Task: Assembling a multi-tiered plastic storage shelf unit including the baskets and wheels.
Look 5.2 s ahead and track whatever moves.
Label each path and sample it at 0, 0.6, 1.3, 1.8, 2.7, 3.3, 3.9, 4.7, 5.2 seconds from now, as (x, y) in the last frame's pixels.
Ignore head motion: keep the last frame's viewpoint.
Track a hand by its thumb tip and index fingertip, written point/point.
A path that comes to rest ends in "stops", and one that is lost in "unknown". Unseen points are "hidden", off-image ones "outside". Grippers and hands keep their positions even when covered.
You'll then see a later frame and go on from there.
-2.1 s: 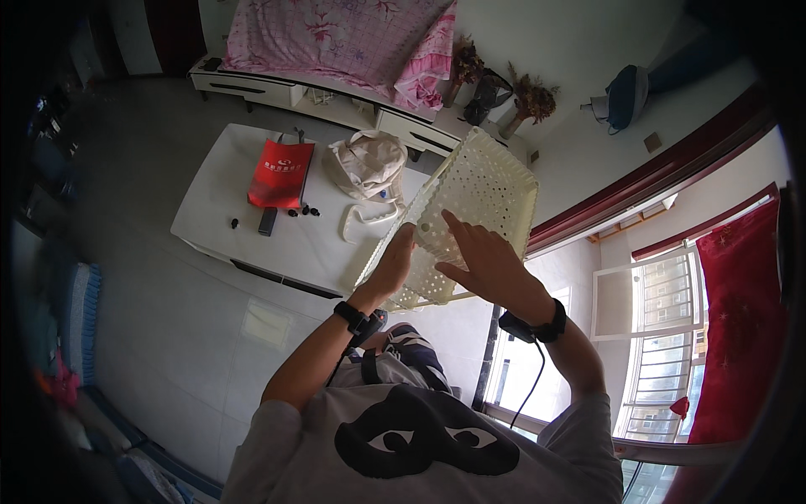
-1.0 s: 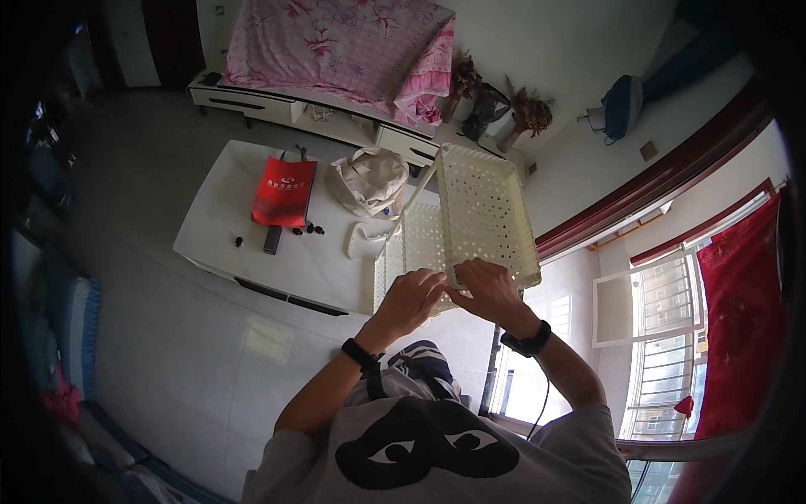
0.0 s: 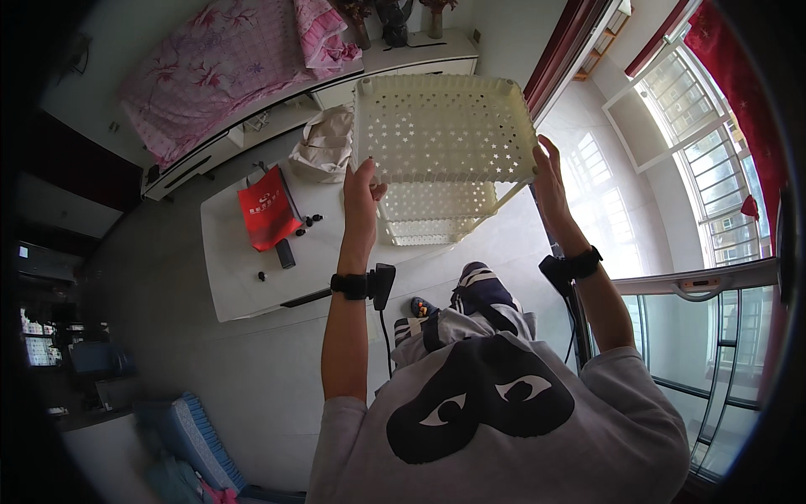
cream plastic tiered shelf unit: (438, 157) (420, 151) (420, 152) (421, 148) (415, 151) (456, 174) (414, 193) (452, 199) (450, 199)
black caster wheel: (300, 232) (300, 232) (300, 232) (300, 232) (300, 232) (300, 232) (300, 232) (304, 232) (314, 249)
black caster wheel: (316, 218) (316, 218) (316, 218) (316, 218) (316, 218) (316, 218) (316, 218) (323, 223) (330, 241)
left hand: (365, 166)/(366, 156) (346, 174)/(369, 173) (360, 183)/(362, 167) (355, 193)/(354, 171) (350, 215)/(350, 195) (315, 228)/(326, 225) (323, 244)/(311, 238) (331, 230)/(321, 226) (340, 245)/(332, 246)
right hand: (542, 150)/(534, 139) (515, 123)/(502, 129) (516, 130)/(504, 135) (519, 131)/(498, 133) (524, 141)/(496, 141) (563, 158)/(533, 143) (495, 156)/(507, 140) (538, 172)/(553, 157) (542, 178)/(557, 163)

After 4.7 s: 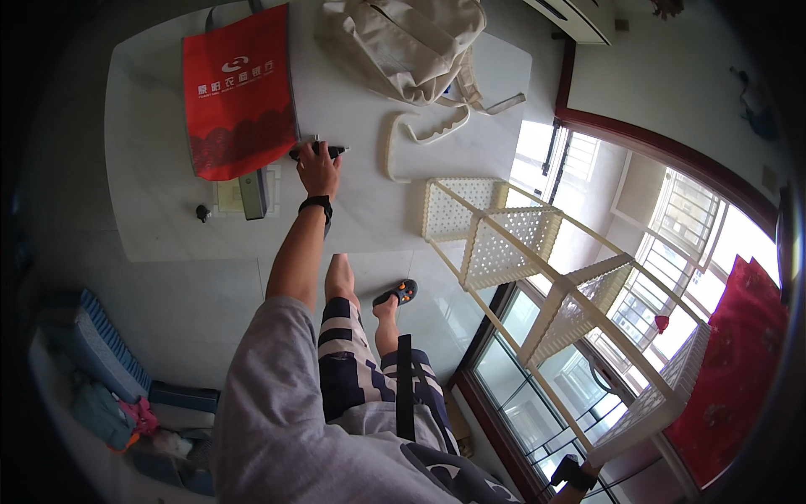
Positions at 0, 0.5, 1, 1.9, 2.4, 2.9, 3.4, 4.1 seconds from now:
cream plastic tiered shelf unit: (560, 296) (560, 294) (586, 327) (633, 352) stops
black caster wheel: (297, 154) (308, 190) (344, 273) outside (585, 466) (604, 436) (606, 438) (576, 493)
black caster wheel: (316, 147) hidden hidden (509, 502) (593, 460) (602, 431) (601, 424) (646, 410)
black caster wheel: (338, 151) (340, 187) (349, 236) (527, 493) hidden hidden hidden hidden
left hand: (339, 157)/(325, 143) (346, 187)/(331, 182) (345, 217)/(345, 224) outside/(480, 497) (574, 460)/(575, 444) (591, 425)/(595, 412) (591, 427)/(598, 414) (581, 483)/(581, 478)
right hand: (635, 403)/(646, 394) (633, 401)/(644, 393) (643, 411)/(633, 395) (573, 481)/(575, 484) (573, 453)/(565, 435) (598, 407)/(594, 405) (595, 401)/(590, 400) (639, 394)/(640, 384)

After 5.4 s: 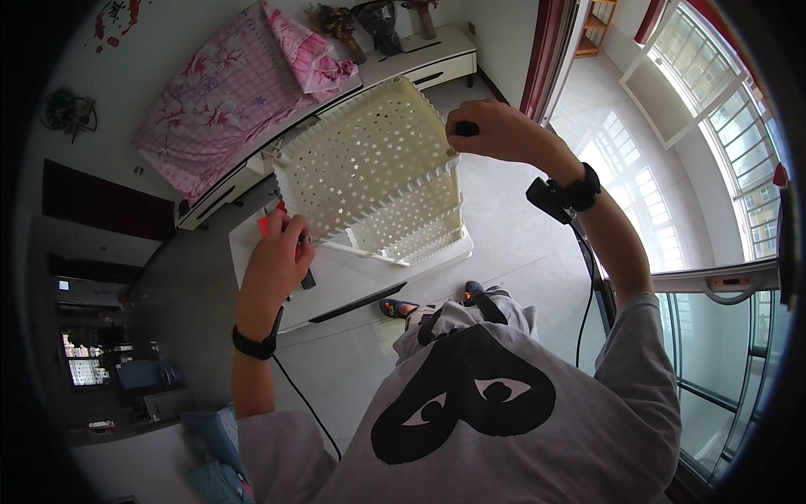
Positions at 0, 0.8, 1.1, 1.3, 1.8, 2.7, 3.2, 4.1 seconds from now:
left hand: (307, 245)/(303, 233) (308, 237)/(303, 231) (308, 238)/(303, 231) (308, 236)/(306, 231) (309, 236)/(306, 231) (311, 236)/(306, 229) (312, 232)/(308, 236) (309, 228)/(283, 219)
right hand: (455, 140)/(457, 136) (453, 140)/(464, 138) (449, 142)/(461, 140) (446, 144)/(458, 142) (434, 140)/(450, 135) (450, 150)/(442, 143) (440, 154)/(439, 141) (437, 153)/(439, 143)

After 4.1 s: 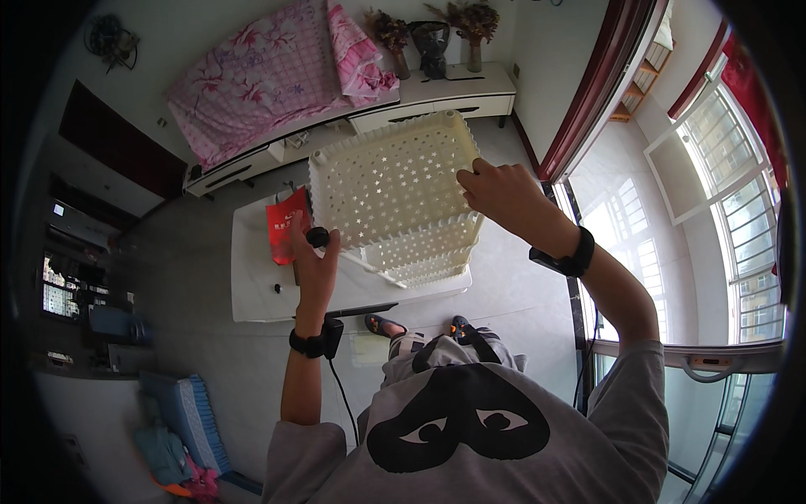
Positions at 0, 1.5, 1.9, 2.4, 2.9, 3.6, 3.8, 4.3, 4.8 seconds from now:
cream plastic tiered shelf unit: (397, 195) (398, 187) (406, 193) (418, 208) (401, 213) (401, 210) (403, 191) (404, 197) (409, 191)
black caster wheel: (317, 237) (333, 258) (350, 274) (336, 275) (310, 280) (307, 274) (309, 274) (314, 280) (354, 264)
black caster wheel: hidden hidden hidden (520, 239) (497, 259) (495, 256) (493, 231) (498, 237) (511, 210)
black caster wheel: hidden hidden (489, 202) (511, 127) (475, 96) (457, 105) (461, 104) (462, 112) (478, 113)
left hand: (332, 232)/(307, 216) (352, 250)/(324, 229) (367, 273)/(356, 236) (353, 271)/(346, 253) (316, 267)/(319, 250) (322, 259)/(327, 244) (322, 262)/(323, 244) (331, 267)/(325, 250) (371, 260)/(353, 228)
right hand: (473, 193)/(478, 184) (466, 206)/(470, 198) (468, 201)/(472, 193) (507, 133)/(503, 109) (475, 96)/(475, 88) (456, 111)/(449, 99) (459, 112)/(453, 100) (457, 122)/(453, 110) (483, 123)/(479, 103)

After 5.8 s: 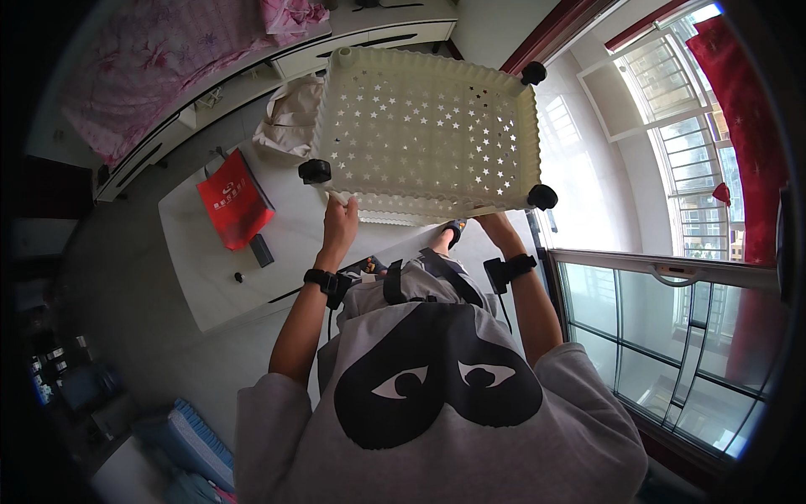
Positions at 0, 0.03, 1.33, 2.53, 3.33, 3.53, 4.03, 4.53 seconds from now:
cream plastic tiered shelf unit: (426, 136) (422, 134) (429, 181) (418, 207) (289, 181) (301, 197) (356, 178) (418, 143)
black caster wheel: (315, 171) (310, 169) hidden hidden (193, 277) (241, 322) (285, 299) (313, 194)
black caster wheel: (543, 197) (543, 193) hidden hidden (308, 167) (406, 189) (489, 172) (536, 151)
black caster wheel: (534, 73) (531, 68) hidden hidden (263, 61) (309, 71) (394, 49) (493, 47)
left hand: (357, 200)/(351, 193) (355, 199)/(347, 189) (313, 222)/(328, 223) (330, 218)/(345, 208) (403, 211)/(409, 201) (428, 221)/(426, 213) (462, 210)/(459, 194) (395, 292)/(398, 283)
right hand: (468, 207)/(467, 193) (472, 202)/(468, 189) (563, 220)/(575, 209) (581, 205)/(599, 195) (492, 227)/(494, 222) (470, 204)/(467, 192) (480, 196)/(483, 144) (523, 164)/(517, 153)

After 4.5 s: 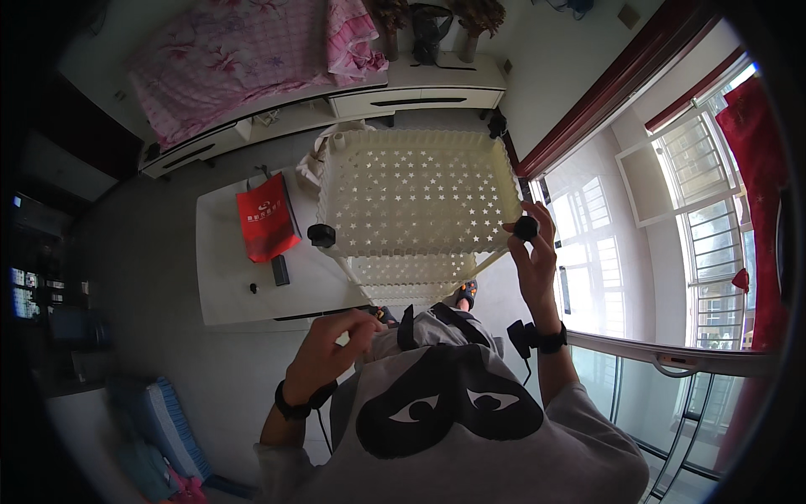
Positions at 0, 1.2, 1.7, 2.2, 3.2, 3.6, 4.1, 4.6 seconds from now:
cream plastic tiered shelf unit: (418, 208) (421, 217) (409, 212) (399, 215) (389, 266) (405, 263) (404, 254) (421, 226)
black caster wheel: (321, 234) (283, 251) (284, 267) (276, 280) (256, 288) (266, 289) (276, 265) (302, 225)
black caster wheel: (525, 228) (503, 266) (497, 255) (490, 254) (507, 166) (482, 155) (495, 148) (514, 121)
black caster wheel: (497, 125) (501, 147) (486, 135) (471, 134) (457, 187) (471, 174) (480, 168) (491, 139)
left hand: (368, 331)/(374, 326) (299, 259)/(294, 247) (300, 268)/(295, 260) (292, 282)/(295, 275) (255, 304)/(278, 298) (278, 298)/(286, 290) (289, 273)/(278, 258) (315, 237)/(309, 239)
right hand: (511, 239)/(507, 228) (491, 277)/(493, 265) (484, 264)/(486, 251) (480, 269)/(484, 248) (498, 189)/(484, 180) (468, 189)/(469, 179) (475, 183)/(474, 167) (482, 155)/(495, 148)

